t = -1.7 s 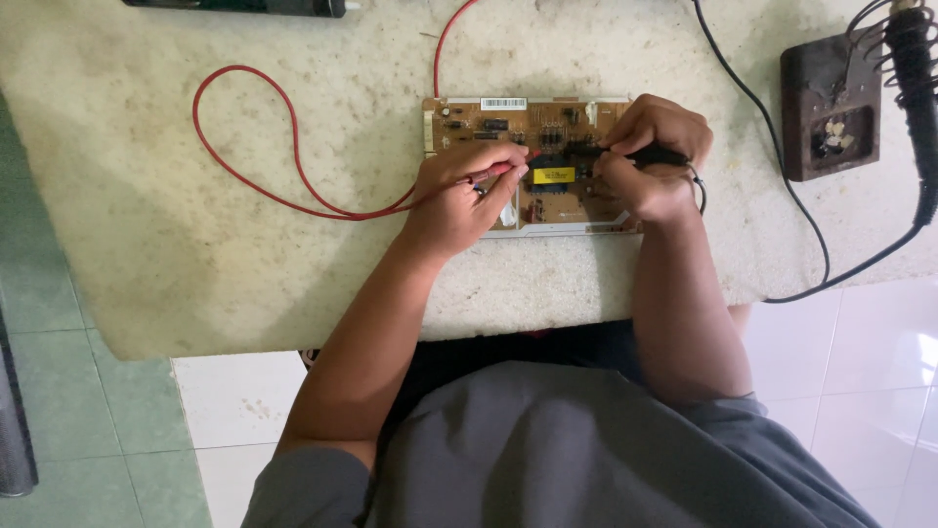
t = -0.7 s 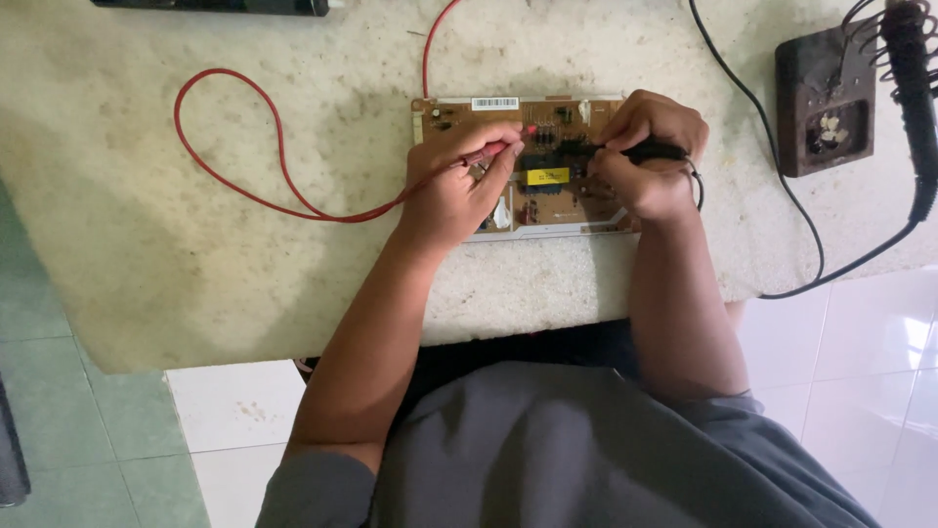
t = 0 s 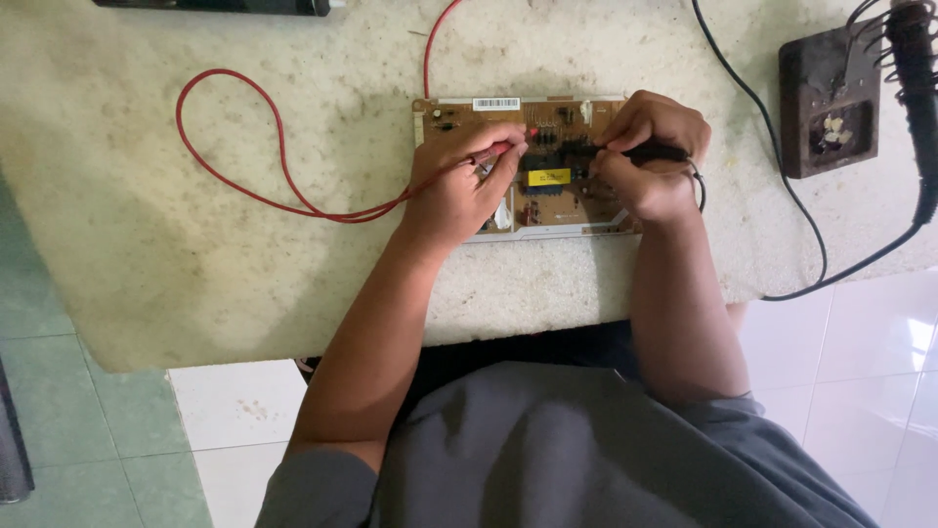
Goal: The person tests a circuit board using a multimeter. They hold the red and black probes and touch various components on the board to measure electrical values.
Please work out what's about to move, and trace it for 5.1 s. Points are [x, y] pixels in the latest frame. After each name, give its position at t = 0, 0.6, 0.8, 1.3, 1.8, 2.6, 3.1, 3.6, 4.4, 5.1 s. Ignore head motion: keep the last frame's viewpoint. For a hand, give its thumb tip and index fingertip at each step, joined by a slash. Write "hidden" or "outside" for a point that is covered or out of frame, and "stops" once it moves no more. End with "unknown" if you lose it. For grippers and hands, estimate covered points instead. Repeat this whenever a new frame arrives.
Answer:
left hand: [521, 145]/[524, 136] [523, 144]/[526, 136] [522, 144]/[524, 136] [529, 149]/[533, 143] [529, 148]/[533, 137] [531, 148]/[535, 138] [531, 147]/[533, 141] [529, 146]/[532, 139] [527, 153]/[528, 154] [527, 153]/[528, 157]

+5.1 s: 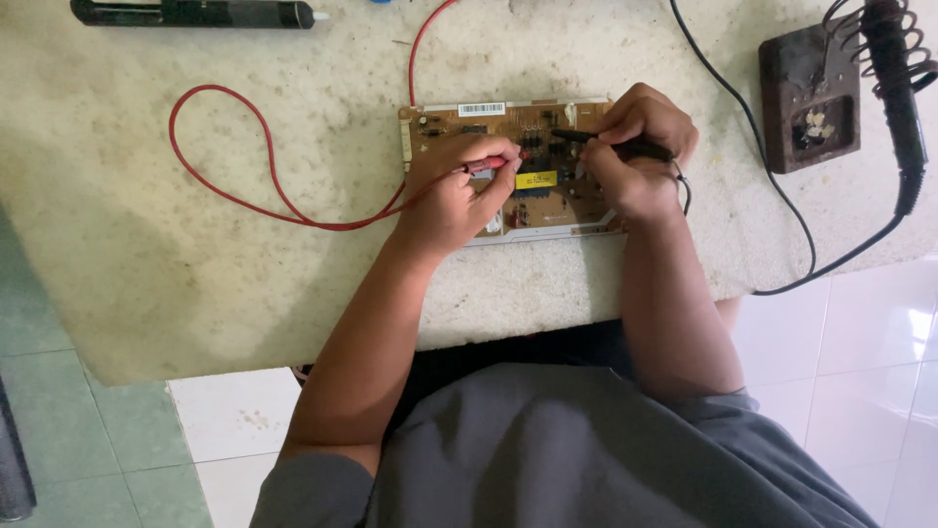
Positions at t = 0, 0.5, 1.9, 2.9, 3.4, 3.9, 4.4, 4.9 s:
red multimeter probe: [487, 164] [487, 164] [487, 162] [348, 123] [361, 129] [395, 130] [501, 82] [522, 93]
black multimeter probe: [613, 144] [608, 143] [609, 141] [713, 169] [713, 174] [691, 146] [676, 161] [674, 169]
left hand: [513, 156]/[515, 159] [514, 156]/[514, 159] [513, 153]/[514, 160] [367, 106]/[349, 109] [383, 111]/[362, 115] [422, 109]/[404, 116] [540, 86]/[533, 80] [558, 93]/[554, 87]
right hand: [596, 144]/[612, 153] [593, 146]/[608, 152] [595, 146]/[607, 152] [708, 175]/[726, 174] [701, 176]/[719, 175] [659, 133]/[682, 140] [659, 156]/[672, 158] [652, 162]/[663, 171]

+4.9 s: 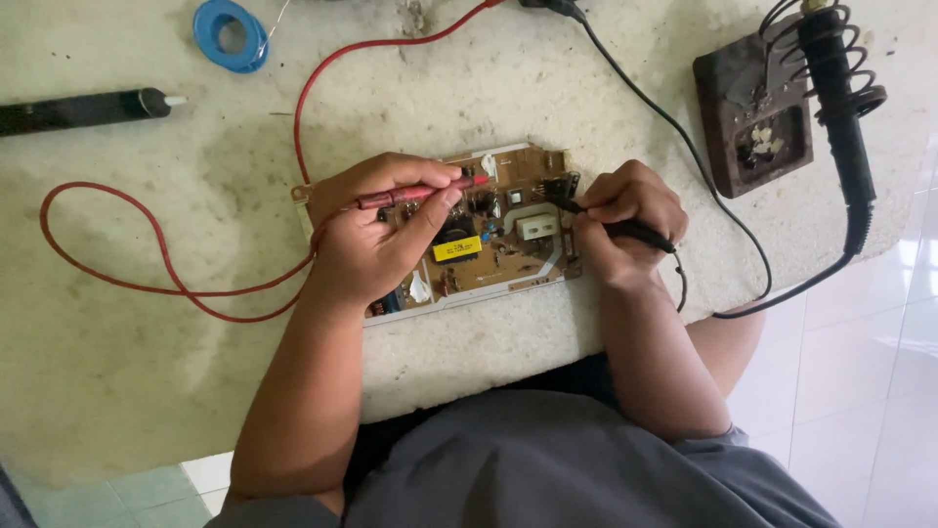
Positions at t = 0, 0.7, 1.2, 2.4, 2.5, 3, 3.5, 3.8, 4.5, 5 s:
red multimeter probe: [413, 192] [417, 205] [408, 193] [393, 188] [393, 187] [393, 187] [417, 210] [494, 239] [489, 226] [489, 226]
black multimeter probe: [611, 221] [612, 221] [612, 217] [612, 218] [612, 218] [613, 218] [613, 219] [630, 217] [639, 227] [646, 263]
left hand: [456, 186]/[448, 182] [462, 199]/[457, 197] [455, 186]/[451, 189] [438, 183]/[432, 189] [438, 182]/[432, 191] [439, 181]/[433, 190] [459, 198]/[459, 203] [529, 220]/[539, 223] [524, 213]/[538, 209] [526, 215]/[533, 215]
right hand: [588, 213]/[599, 225] [594, 213]/[599, 223] [592, 214]/[600, 224] [592, 212]/[600, 222] [592, 212]/[600, 223] [590, 212]/[599, 222] [590, 214]/[600, 223] [605, 207]/[621, 218] [615, 216]/[634, 227] [619, 249]/[641, 262]

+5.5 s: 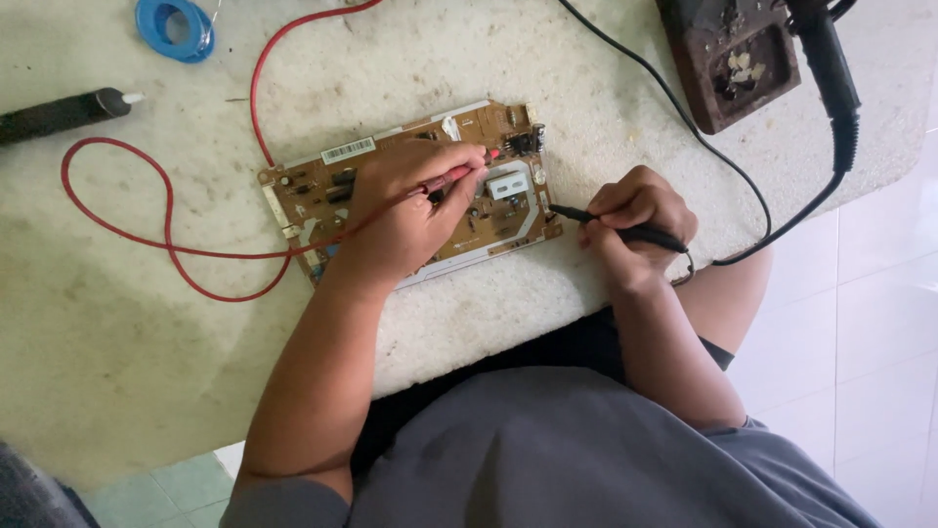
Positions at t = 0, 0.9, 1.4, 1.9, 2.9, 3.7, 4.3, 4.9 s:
black multimeter probe: [617, 227] [569, 257] [566, 254] [567, 256] [609, 165] [593, 172] stops
left hand: [481, 162]/[487, 166] [484, 162]/[487, 165] [484, 161]/[484, 167] [482, 164]/[484, 167] [472, 157]/[479, 140] [483, 160]/[477, 143] [481, 156]/[485, 147] [482, 156]/[487, 142]
right hand: [588, 220]/[613, 231] [546, 237]/[550, 257] [549, 235]/[553, 257] [549, 235]/[554, 255] [569, 173]/[599, 170] [569, 162]/[590, 175] [564, 163]/[583, 182] [567, 165]/[582, 183]

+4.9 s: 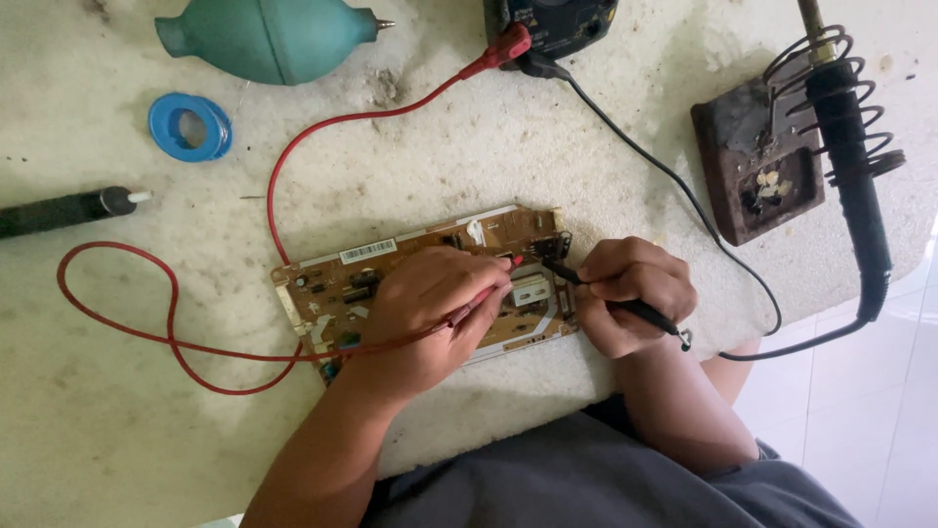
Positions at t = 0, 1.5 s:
black multimeter probe: [611, 296] [632, 298]
right hand: [587, 278]/[603, 302] [606, 284]/[622, 298]

